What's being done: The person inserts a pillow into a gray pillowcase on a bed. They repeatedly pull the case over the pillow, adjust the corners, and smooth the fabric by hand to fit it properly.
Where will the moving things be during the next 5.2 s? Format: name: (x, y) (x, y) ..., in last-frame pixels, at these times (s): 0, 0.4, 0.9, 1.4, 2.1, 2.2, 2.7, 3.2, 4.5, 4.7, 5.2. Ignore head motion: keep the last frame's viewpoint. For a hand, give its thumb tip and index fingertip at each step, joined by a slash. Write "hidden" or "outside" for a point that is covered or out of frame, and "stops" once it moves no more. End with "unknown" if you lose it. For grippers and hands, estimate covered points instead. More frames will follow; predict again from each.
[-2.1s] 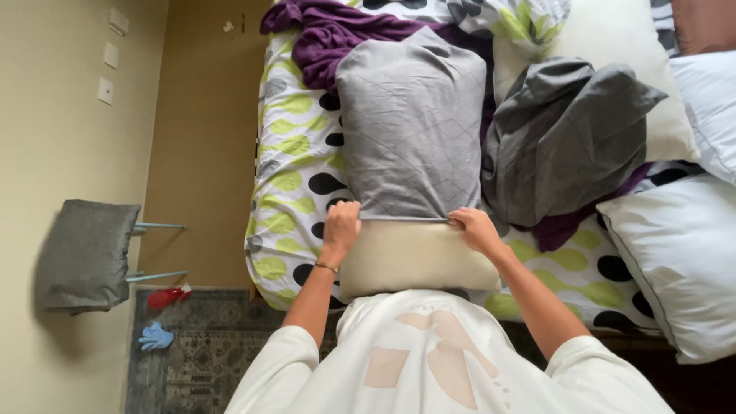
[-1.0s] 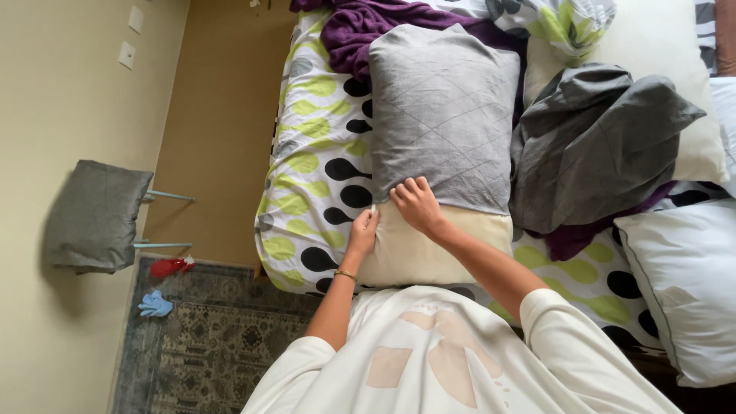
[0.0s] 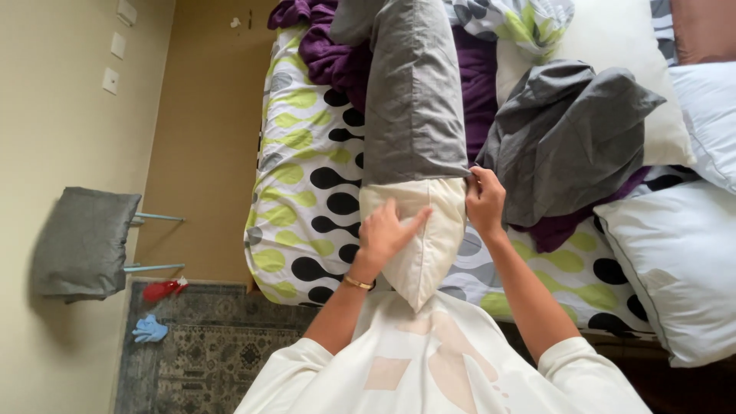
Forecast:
gray diamond-stitched pillowcase: (414, 92) (425, 92) (418, 102) (415, 100) (421, 100) (411, 104) (419, 106) (437, 114) (434, 140) (436, 137) (430, 133)
cream pillow: (416, 239) (427, 239) (419, 251) (421, 251) (414, 255) (407, 258) (409, 263) (431, 267) (421, 288) (432, 284) (424, 276)
left hand: (430, 211)/(398, 220) (422, 216)/(425, 233) (401, 234)/(411, 239) (392, 215)/(382, 198) (384, 183)/(387, 177) (390, 188)/(391, 183) (395, 214)/(396, 206) (408, 231)/(416, 225) (404, 240)/(409, 235) (402, 268)/(412, 266) (384, 229)/(384, 225)
right hand: (471, 175)/(467, 170) (465, 171)/(454, 164) (444, 193)/(440, 193) (443, 188)/(439, 188) (442, 193)/(437, 194) (431, 200)/(425, 198) (438, 199)/(433, 196) (461, 198)/(453, 199) (451, 264)/(448, 266) (454, 234)/(450, 232) (473, 224)/(470, 214)

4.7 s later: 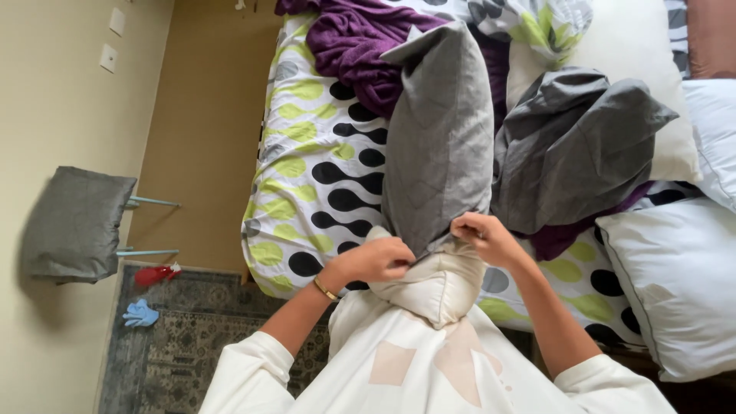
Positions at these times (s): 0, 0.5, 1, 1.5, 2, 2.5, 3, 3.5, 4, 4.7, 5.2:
gray diamond-stitched pillowcase: (439, 136) (433, 131) (411, 99) (399, 83) (400, 90) (402, 95) (422, 131) (423, 131) (422, 129) (420, 140) (417, 141)
cream pillow: (432, 283) (424, 275) (404, 234) (419, 205) (417, 211) (410, 219) (417, 257) (414, 257) (415, 255) (416, 269) (415, 270)
left hand: (403, 268)/(413, 265) (385, 228)/(385, 223) (389, 192)/(393, 192) (345, 199)/(346, 196) (375, 187)/(373, 168) (360, 173)/(362, 171) (377, 225)/(381, 222) (366, 218)/(375, 217) (378, 224)/(380, 222) (355, 132)/(350, 139) (353, 130)/(349, 134)
right hand: (455, 234)/(451, 231) (474, 224)/(470, 213) (440, 194)/(433, 187) (380, 180)/(381, 184) (431, 171)/(427, 155) (444, 196)/(433, 188) (454, 222)/(455, 226) (448, 221)/(449, 222) (455, 258)/(452, 261) (477, 118)/(486, 119) (481, 124)/(483, 125)

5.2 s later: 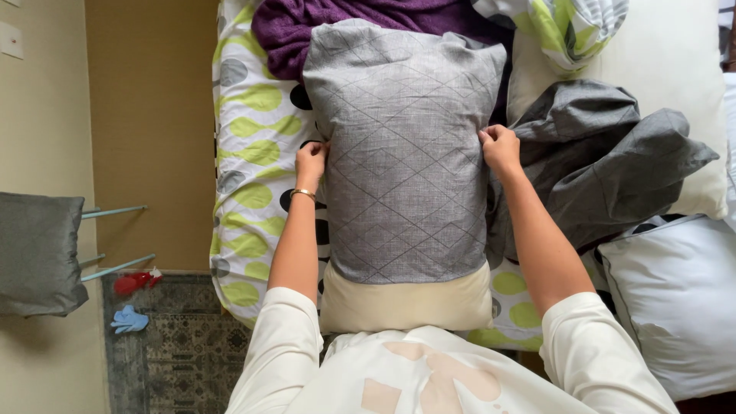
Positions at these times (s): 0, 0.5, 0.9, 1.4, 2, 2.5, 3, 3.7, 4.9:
gray diamond-stitched pillowcase: (405, 154) (415, 163) (410, 164) (411, 166) (409, 167) (411, 163) (410, 164) (408, 174) (407, 177)
cream pillow: (406, 306) (411, 312) (414, 309) (415, 309) (415, 308) (423, 303) (425, 305) (419, 312) (419, 314)
left hand: (328, 143)/(325, 147) (338, 180)/(344, 177) (332, 171)/(335, 170) (366, 155)/(353, 149) (390, 166)/(377, 157) (415, 178)/(396, 165) (426, 199)/(398, 169) (413, 186)/(409, 187) (413, 185)/(404, 184)
right hand: (480, 132)/(482, 132) (488, 134)/(496, 139) (464, 158)/(473, 159) (480, 152)/(483, 157) (485, 149)/(483, 155) (488, 144)/(483, 150) (456, 167)/(464, 159) (426, 193)/(431, 172) (431, 183)/(434, 183)

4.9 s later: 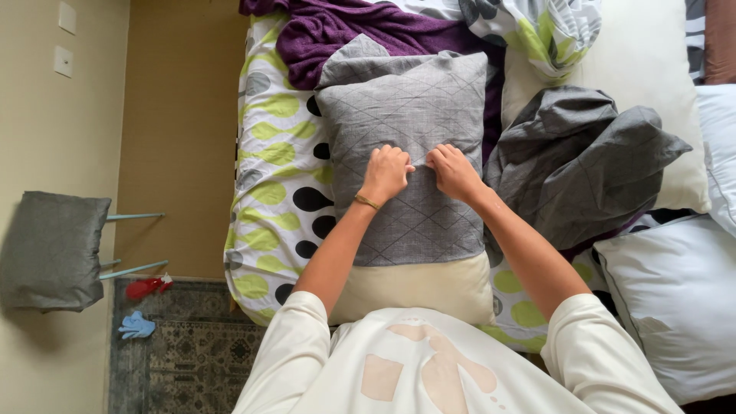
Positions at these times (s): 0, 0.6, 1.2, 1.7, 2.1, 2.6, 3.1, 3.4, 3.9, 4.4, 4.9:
cream pillow: (416, 289) (415, 286) (414, 288) (414, 284) (417, 282) (427, 279) (419, 287) (414, 282) stops
left hand: (411, 168)/(403, 167) (413, 165)/(404, 164) (413, 168)/(401, 157) (407, 167)/(398, 165) (415, 176)/(400, 164) (413, 174)/(409, 174) (419, 166)/(414, 169) (429, 188)/(423, 187) (419, 218)/(417, 213) (420, 211)/(414, 211) (426, 214)/(420, 210)
right hand: (427, 162)/(430, 162) (429, 166)/(435, 159) (421, 168)/(424, 165) (424, 170)/(425, 163) (438, 176)/(445, 156) (442, 174)/(445, 174) (414, 191)/(430, 165) (422, 187)/(427, 182) (444, 210)/(446, 201) (440, 229)/(444, 226) (441, 244)/(447, 229)

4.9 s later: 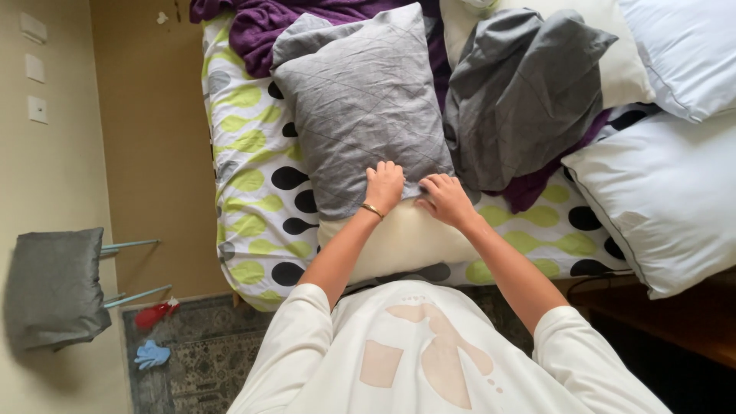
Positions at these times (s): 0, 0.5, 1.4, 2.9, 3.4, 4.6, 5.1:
left hand: (403, 180)/(396, 176) (412, 182)/(415, 173) (421, 167)/(418, 164) (400, 163)/(396, 145) (410, 167)/(406, 152) (417, 189)/(411, 189) (412, 188)/(407, 190)
right hand: (419, 199)/(422, 184) (435, 190)/(433, 187) (436, 175)/(434, 166) (425, 162)/(423, 152) (426, 157)/(425, 149) (420, 105)/(427, 115) (436, 89)/(439, 91)

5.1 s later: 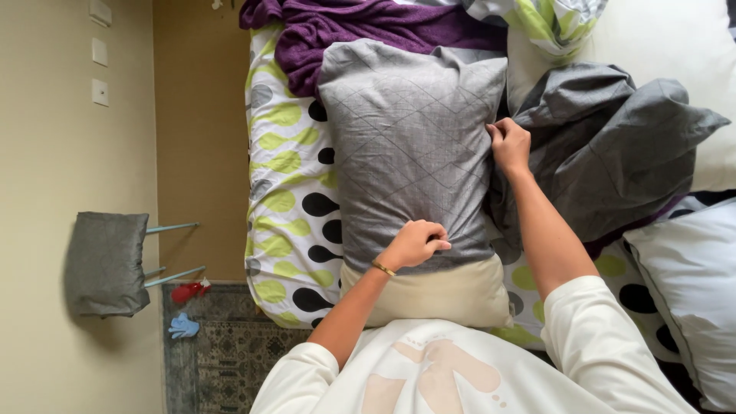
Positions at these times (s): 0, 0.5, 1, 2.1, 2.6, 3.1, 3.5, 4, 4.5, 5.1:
gray diamond-stitched pillowcase: (412, 156) (412, 153) (413, 157) (417, 170) (411, 168) (410, 166) (408, 163) (407, 167) (402, 162) (410, 169)
left hand: (446, 244)/(441, 243) (339, 131)/(336, 138) (334, 153)/(338, 155) (354, 184)/(354, 190) (340, 163)/(339, 166) (367, 157)/(361, 160) (374, 181)/(366, 185) (364, 172)/(357, 176) (405, 268)/(397, 240) (394, 253)/(393, 253)
right hand: (488, 126)/(491, 128) (493, 131)/(488, 140) (497, 135)/(496, 140) (458, 139)/(471, 126) (465, 135)/(469, 134) (471, 127)/(472, 131) (460, 150)/(477, 150) (476, 159)/(479, 160) (447, 253)/(444, 221) (446, 271)/(445, 272)

